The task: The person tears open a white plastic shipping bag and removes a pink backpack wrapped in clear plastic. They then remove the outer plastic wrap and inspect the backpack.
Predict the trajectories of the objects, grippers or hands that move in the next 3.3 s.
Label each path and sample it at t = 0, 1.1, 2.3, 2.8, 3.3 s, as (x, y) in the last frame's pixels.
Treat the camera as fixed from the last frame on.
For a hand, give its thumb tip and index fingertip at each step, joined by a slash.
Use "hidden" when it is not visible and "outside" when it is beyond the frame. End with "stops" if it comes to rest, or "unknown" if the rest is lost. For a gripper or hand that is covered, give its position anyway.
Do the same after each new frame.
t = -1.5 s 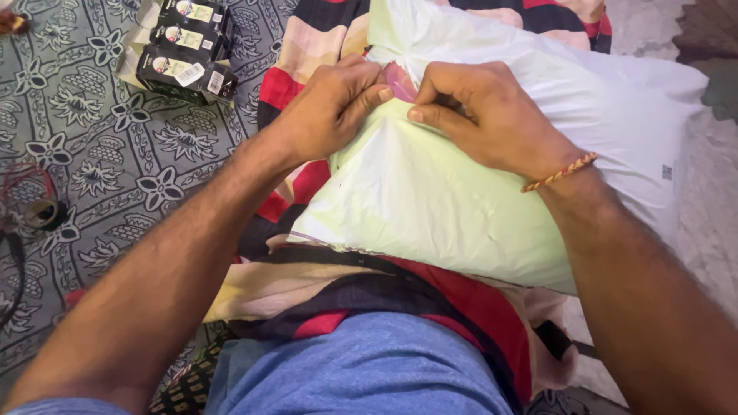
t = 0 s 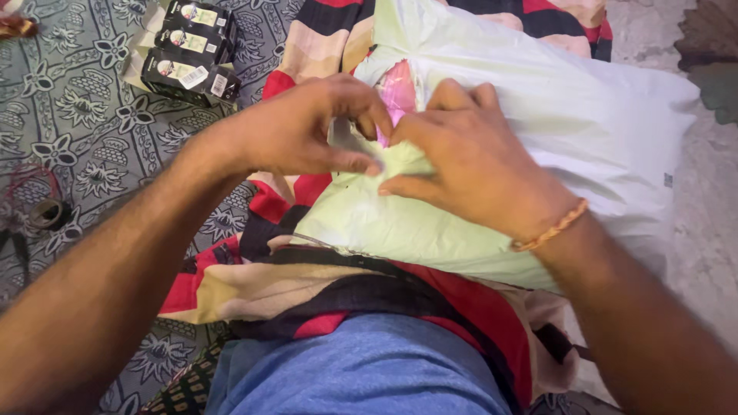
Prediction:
white plastic shipping bag: (513, 150) (513, 147) (512, 146) (504, 166) (509, 160)
left hand: (368, 173)/(379, 137) (360, 165)/(363, 152) (327, 210)/(310, 194) (387, 83)/(381, 71) unknown
right hand: (389, 194)/(396, 146) (406, 210)/(404, 168) (420, 272)/(426, 255) (416, 82)/(421, 61) (446, 50)/(443, 46)

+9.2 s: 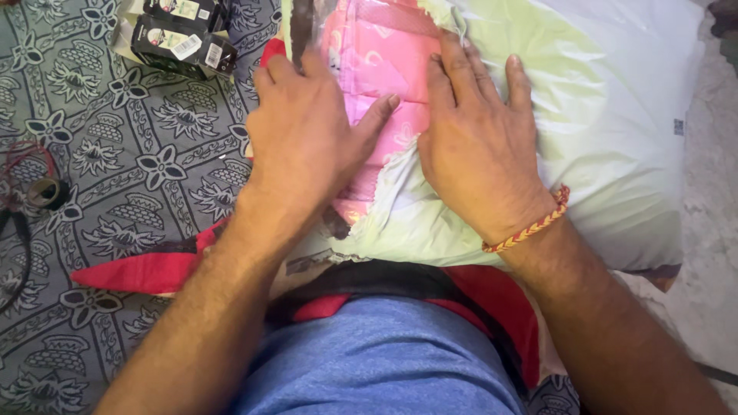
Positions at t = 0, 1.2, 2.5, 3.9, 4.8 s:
pink backpack in clear plastic wrap: (375, 92) (371, 103) (348, 85) (352, 90) (335, 87)
left hand: (394, 101)/(314, 63) (344, 55)/(296, 22) (303, 73)/(278, 56) (329, 78)/(322, 81) (270, 62)/(252, 74)
right hand: (429, 133)/(437, 58) (454, 140)/(439, 67) (419, 145)/(416, 78) (429, 141)/(422, 77) (429, 129)/(420, 65)

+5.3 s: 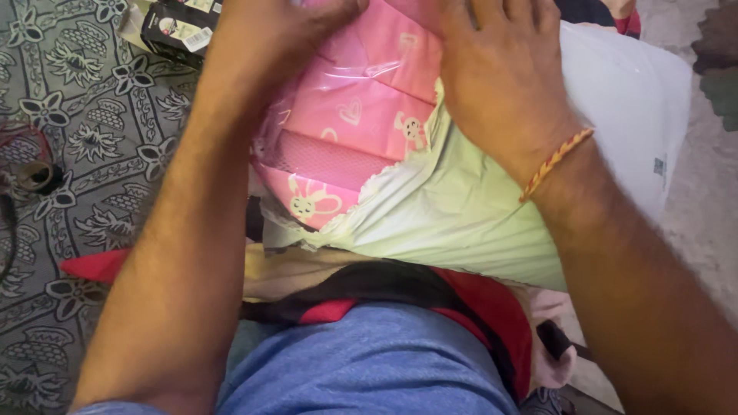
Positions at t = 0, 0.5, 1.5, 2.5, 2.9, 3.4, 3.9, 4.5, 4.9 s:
white plastic shipping bag: (519, 161) (519, 164) (525, 161) (551, 140) (562, 129) (572, 42) (592, 57) (533, 23) (541, 31)
pink backpack in clear plastic wrap: (352, 104) (349, 98) (345, 87) (369, 95) (365, 100) (401, 133) (406, 140) (468, 176) (474, 183)
right hand: (449, 55)/outside (475, 53)/outside (479, 83)/outside (377, 224)/(392, 138) (425, 206)/(437, 155) (508, 120)/(489, 87) (398, 178)/(433, 106) (470, 135)/(499, 69) (469, 161)/(498, 105)

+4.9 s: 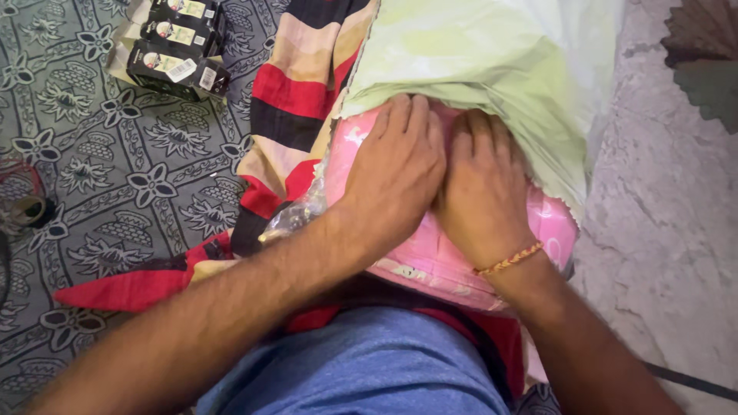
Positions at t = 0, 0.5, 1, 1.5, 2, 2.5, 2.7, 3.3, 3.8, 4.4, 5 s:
white plastic shipping bag: (490, 46) (502, 43) (498, 46) (498, 48) (513, 40) (520, 20) (512, 30) (494, 36) (492, 21) (479, 18) (488, 27)
pink backpack in clear plastic wrap: (444, 190) (452, 176) (450, 186) (449, 212) (443, 206) (459, 177) (454, 189) (448, 206) (437, 155) (447, 173) (446, 173)
left hand: (423, 163)/(426, 118) (425, 123)/(438, 83) (422, 119)/(440, 95) (433, 133)/(448, 105) (437, 126)/(451, 65) (443, 95)/(445, 34) (413, 96)/(427, 62) (416, 106)/(412, 62) (404, 64)/(391, 30) (399, 97)/(391, 76) (404, 31)/(411, 9)
right hand: (439, 169)/(460, 115) (473, 138)/(499, 93) (465, 136)/(471, 120) (467, 159)/(470, 149) (468, 143)/(479, 115) (467, 119)/(508, 30) (457, 132)/(487, 59) (468, 176)/(475, 139) (454, 103)/(468, 55) (493, 138)/(506, 131) (485, 126)/(541, 93)

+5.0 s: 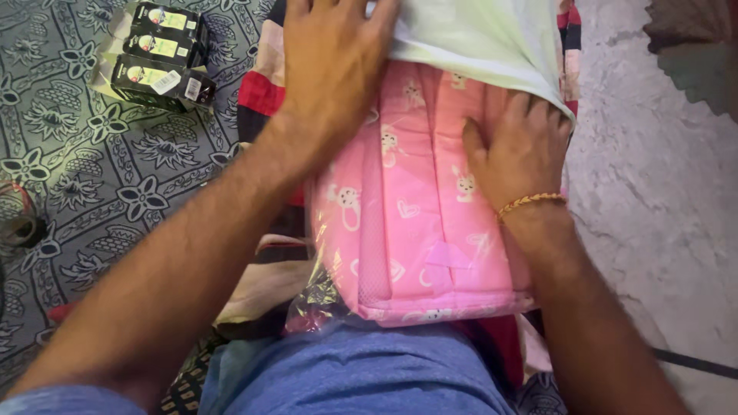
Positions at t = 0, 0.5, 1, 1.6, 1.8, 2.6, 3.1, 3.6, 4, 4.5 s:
white plastic shipping bag: (461, 29) (317, 69) (293, 107) (277, 122) (274, 121) (297, 130) stops
pink backpack in clear plastic wrap: (432, 173) (524, 192) (513, 167) (500, 153) (500, 152) (516, 160) (513, 165) (533, 176) (531, 181) (524, 185)
left hand: (381, 35)/(386, 14) (407, 166)/(403, 156) (469, 97)/(481, 60) (386, 104)/(410, 42) (392, 112)/(410, 51) (393, 45)/(394, 34) (403, 57)/(397, 41) (408, 66)/(404, 37) (424, 68)/(436, 13) (435, 90)/(445, 29)
right hand: (467, 125)/(520, 91) (463, 100)/(476, 55) (434, 124)/(441, 70) (421, 114)/(440, 54) (425, 115)/(442, 59) (486, 93)/(486, 27) (486, 75)/(476, 50) (520, 85)/(504, 67) (485, 92)/(484, 62) (515, 71)/(502, 58)

